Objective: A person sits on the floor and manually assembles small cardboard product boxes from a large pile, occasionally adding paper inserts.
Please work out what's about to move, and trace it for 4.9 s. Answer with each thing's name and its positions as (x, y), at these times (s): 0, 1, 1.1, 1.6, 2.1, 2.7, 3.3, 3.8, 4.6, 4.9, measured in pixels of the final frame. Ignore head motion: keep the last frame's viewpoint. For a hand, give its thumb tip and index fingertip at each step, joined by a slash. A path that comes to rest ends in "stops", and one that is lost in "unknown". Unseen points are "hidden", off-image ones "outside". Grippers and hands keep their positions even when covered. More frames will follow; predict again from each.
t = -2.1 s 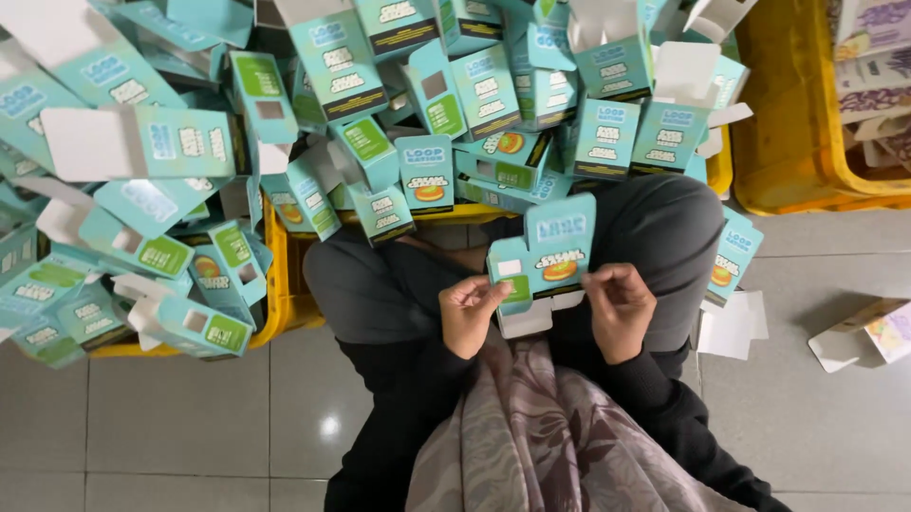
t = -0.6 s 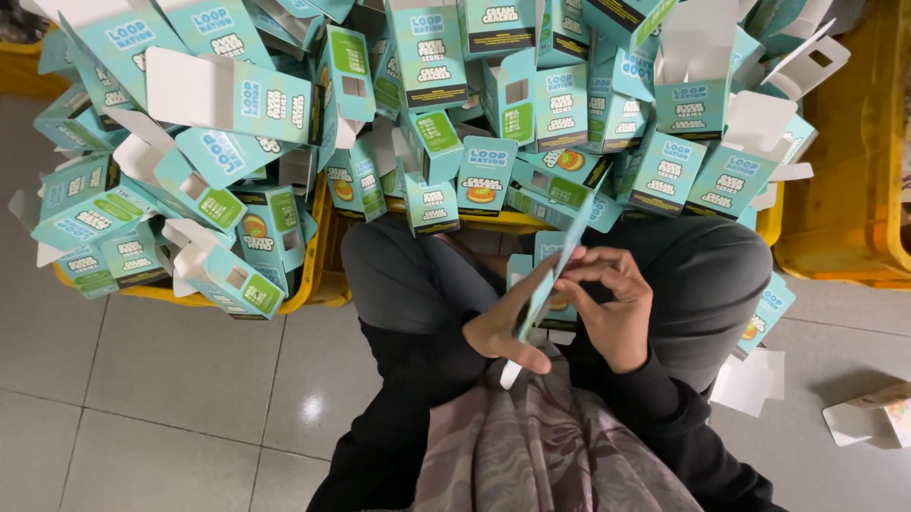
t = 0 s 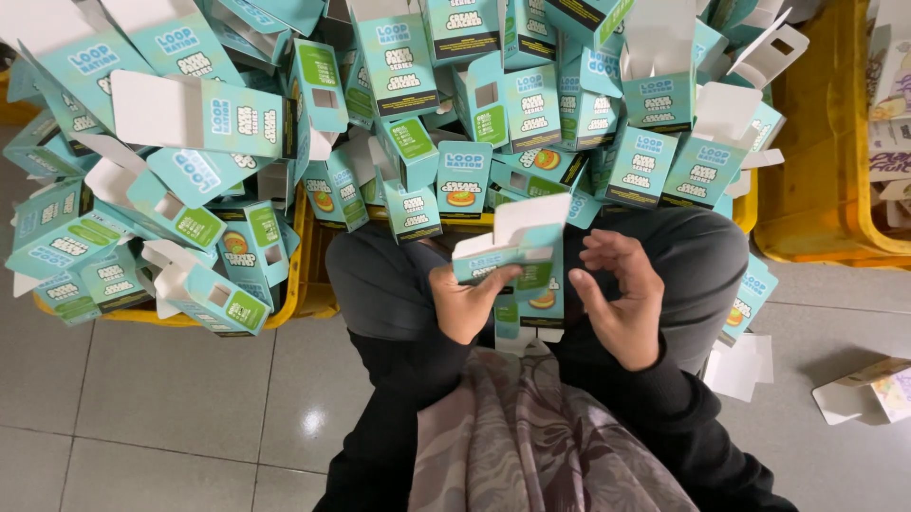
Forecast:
teal cream cracker box: (510, 249) (531, 302) (531, 309) (523, 290) (558, 285) (545, 334) (538, 331) (536, 315) stops
left hand: (523, 274)/(502, 257) (526, 301)/(524, 309) (523, 314)/(521, 324) (515, 264)/(525, 279) (545, 332)/(495, 241) (554, 358)/(529, 308) (549, 334)/(501, 266) (555, 353)/(514, 262) (555, 356)/(508, 250) (561, 357)/(509, 255)
right hand: (573, 267)/(596, 230) (552, 279)/(563, 288) (555, 279)/(564, 280) (561, 308)/(536, 261) (564, 316)/(580, 257) (561, 348)/(568, 326) (554, 316)/(568, 292) (559, 291)/(554, 281) (531, 323)/(528, 283) (533, 320)/(521, 296)

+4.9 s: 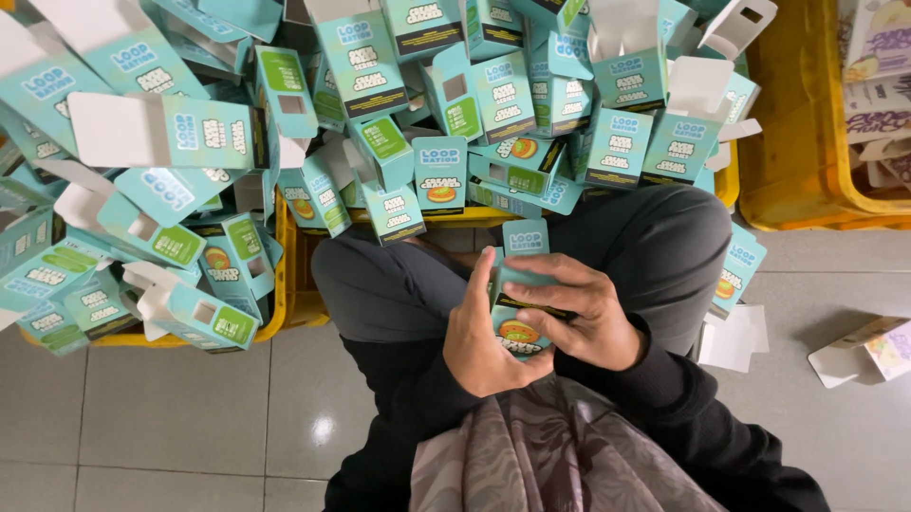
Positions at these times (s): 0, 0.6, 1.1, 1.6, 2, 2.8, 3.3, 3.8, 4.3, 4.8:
teal cream cracker box: (524, 310) (462, 258) (449, 246) (486, 297) (490, 310) (490, 310) (502, 297) (512, 270) (479, 247) (453, 239)
white paper insert: hidden (732, 351) (737, 339) (727, 346) (719, 343) (737, 343) (797, 276) (543, 297) (477, 256) hidden
left hand: (551, 347)/(490, 248) (449, 238)/(487, 246) (444, 238)/(480, 238) (467, 271)/(498, 285) (482, 282)/(501, 301) (477, 283)/(505, 308) (485, 271)/(519, 288) (479, 238)/(500, 262) (447, 227)/(475, 239) (419, 207)/(445, 231)
right hand: (518, 313)/(504, 289) (810, 261)/(822, 248) (709, 350)/(750, 355) (734, 356)/(767, 349) (731, 349)/(733, 352) (721, 364)/(763, 338) (787, 294)/(814, 277) (563, 311)/(527, 301) (495, 265)/(475, 254) (463, 240)/(459, 254)

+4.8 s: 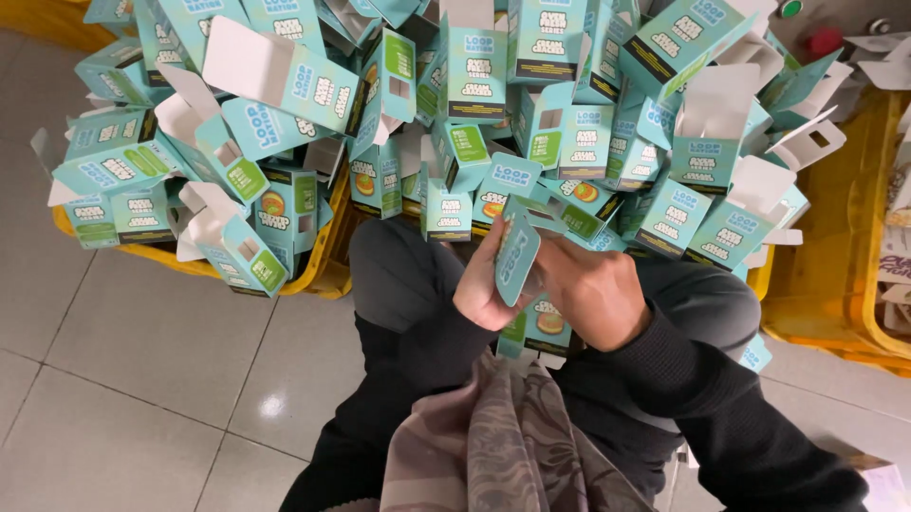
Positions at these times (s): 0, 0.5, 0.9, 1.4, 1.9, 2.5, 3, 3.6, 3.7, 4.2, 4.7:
teal cream cracker box: (524, 249) (511, 241) (526, 289) (771, 246) outside outside (835, 29) stops
white paper insert: hidden hidden hidden hidden hidden hidden hidden hidden (738, 399) (752, 418) (637, 279)
white paper insert: hidden hidden hidden hidden hidden hidden hidden hidden hidden (750, 423) (636, 287)
left hand: (494, 211)/(514, 239) (481, 210)/(502, 231) (503, 262)/(542, 272) (484, 286)/(530, 288) (423, 269)/(477, 267) (430, 261)/(481, 264) (441, 262)/(492, 259) (446, 259)/(495, 254) (446, 258)/(495, 254) (442, 257)/(489, 252) (562, 309)/(564, 253)
right hand: (544, 251)/(534, 263) (509, 299)/(515, 246) (540, 355)/(558, 308) (729, 278)/(820, 219) (821, 8)/outside (833, 4)/outside (869, 321)/(882, 319) (717, 395)/(764, 401) (727, 401)/(753, 405) (796, 425)/(795, 416) (677, 278)/(692, 267)

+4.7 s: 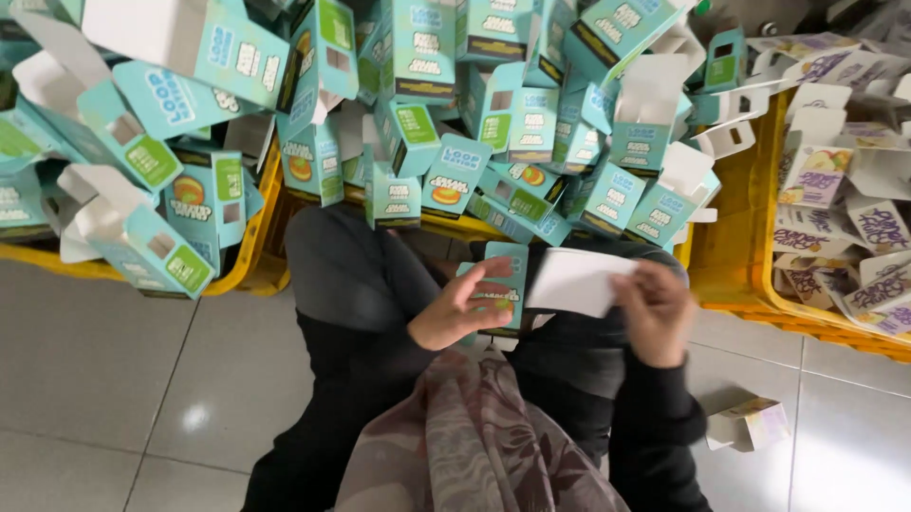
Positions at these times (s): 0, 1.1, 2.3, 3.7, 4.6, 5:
teal cream cracker box: (494, 289) (494, 289) (494, 289) (525, 292) (562, 283) (529, 280)
white paper insert: (579, 282) (529, 271) (448, 315) (453, 303) (316, 262) (322, 256)
white paper insert: (576, 286) (415, 328) (429, 299) stops
left hand: (510, 317)/(511, 259) (409, 322)/(394, 316) (463, 333)/(459, 301) (462, 338)/(461, 298) (344, 262)/(288, 227) (362, 268)/(295, 234)
right hand: (615, 281)/(628, 270) (551, 272)/(565, 248) (467, 354)/(468, 307) (537, 285)/(540, 278) (594, 278)/(589, 268) (563, 271)/(559, 260)

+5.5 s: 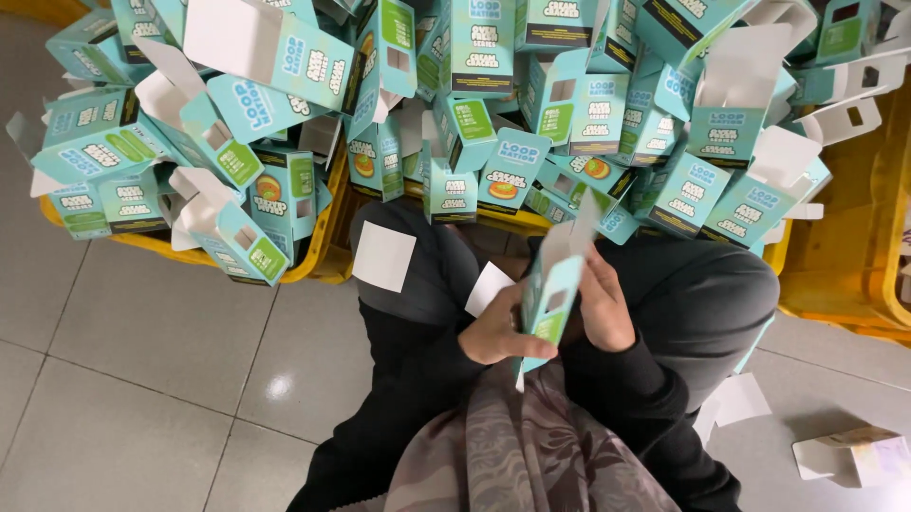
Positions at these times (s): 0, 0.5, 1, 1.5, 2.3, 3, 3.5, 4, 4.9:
teal cream cracker box: (554, 296) (537, 260) (594, 284) (563, 321) (568, 295) (546, 293) (513, 294) (313, 289) (323, 290)
left hand: (559, 361)/(554, 311) (519, 274)/(533, 277) (570, 335)/(534, 227) (570, 341)/(551, 275) (566, 340)/(529, 246) (555, 336)/(501, 237) (535, 327)/(477, 228) (280, 277)/(290, 241) (297, 276)/(348, 264)
right hand: (583, 262)/(563, 248) (594, 289)/(613, 218) (566, 314)/(588, 257) (573, 303)/(580, 295) (587, 262)/(582, 254) (569, 282)/(554, 256) (516, 278)/(506, 256) (421, 266)/(390, 262) (400, 281)/(379, 252)

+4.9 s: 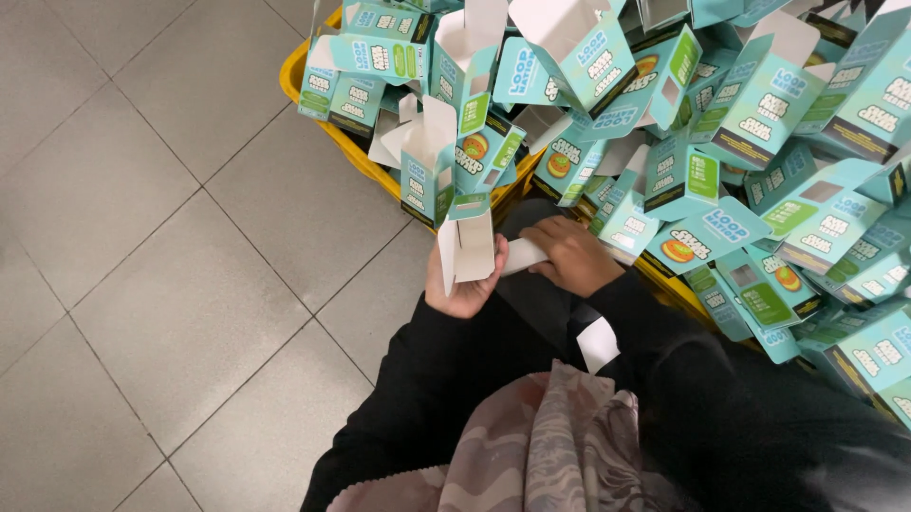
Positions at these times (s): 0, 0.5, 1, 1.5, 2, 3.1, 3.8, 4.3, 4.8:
teal cream cracker box: (467, 242) (516, 236) (526, 234) (531, 236) (537, 217) (554, 234) (681, 229) outside outside
white paper insert: (522, 255) (576, 260) (551, 256) hidden hidden hidden hidden hidden hidden
left hand: (443, 222)/(489, 232) (488, 207)/(520, 218) (498, 206)/(524, 207) (498, 214)/(532, 213) (506, 199)/(542, 213) (525, 204)/(548, 228) (627, 305)/(596, 212) outside outside
right hand: (528, 268)/(523, 235) (579, 276)/(577, 240) (557, 256)/(537, 243) (535, 279)/(537, 278) (562, 227)/(543, 228) (559, 279)/(541, 237) (639, 279)/(656, 253) (679, 340)/(707, 293) (657, 336)/(661, 301)

